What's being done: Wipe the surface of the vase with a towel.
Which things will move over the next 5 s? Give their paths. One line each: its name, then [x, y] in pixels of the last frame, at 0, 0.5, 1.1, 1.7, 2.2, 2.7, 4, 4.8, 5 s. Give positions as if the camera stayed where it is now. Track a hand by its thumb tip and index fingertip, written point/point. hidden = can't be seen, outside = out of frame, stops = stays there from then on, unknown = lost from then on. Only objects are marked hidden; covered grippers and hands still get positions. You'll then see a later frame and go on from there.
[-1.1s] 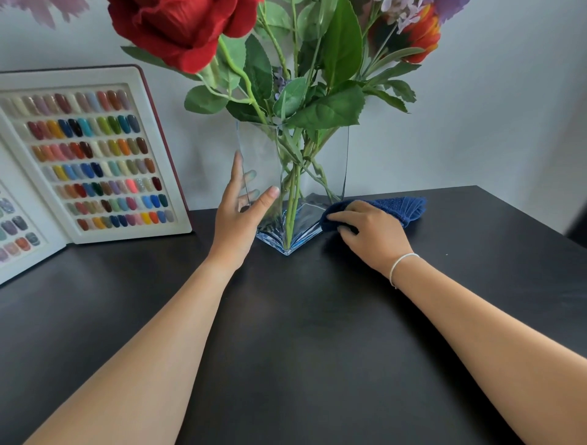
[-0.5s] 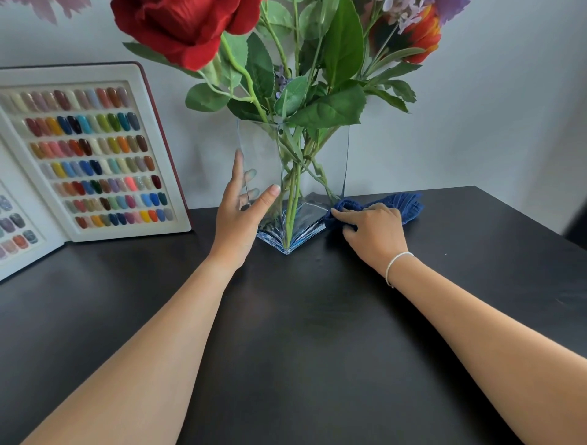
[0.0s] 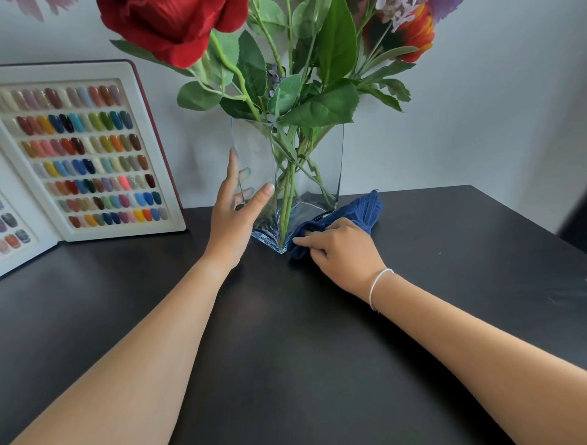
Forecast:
blue towel: [349, 216] [370, 200] [345, 176] [366, 207] [348, 210] [347, 227] [425, 342] [455, 349] [562, 312]
glass vase with flowers: [288, 182] [286, 179] [288, 179] [292, 173] [290, 171] [292, 174] [301, 168] stops
left hand: [271, 183]/[233, 146] [286, 195]/[234, 145] [280, 195]/[234, 142] [268, 191]/[232, 140] [259, 185]/[241, 152] [251, 185]/[238, 164] [396, 306]/[407, 227] [460, 81]/[509, 18] [440, 170]/[449, 146]
right hand: [311, 242]/[292, 231] [343, 213]/[327, 204] [356, 164]/[341, 145] [374, 187]/[363, 178] [348, 193]/[330, 169] [351, 206]/[338, 171] [406, 265]/[393, 250] [574, 276]/[567, 282] outside

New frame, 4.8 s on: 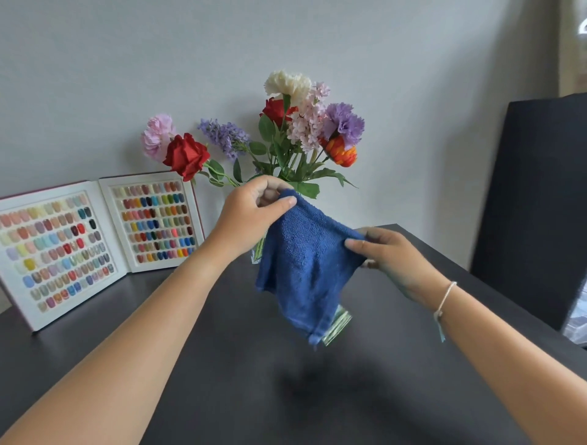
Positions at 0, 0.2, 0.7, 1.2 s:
blue towel: [307, 261] [337, 251] [441, 271] [522, 379]
left hand: [293, 198]/[296, 190] [298, 215]/[303, 209] [380, 228]/[384, 230] [436, 324]/[440, 328]
right hand: [344, 242]/[341, 244] [367, 215]/[364, 215] [467, 211]/[464, 209] [503, 313]/[494, 308]

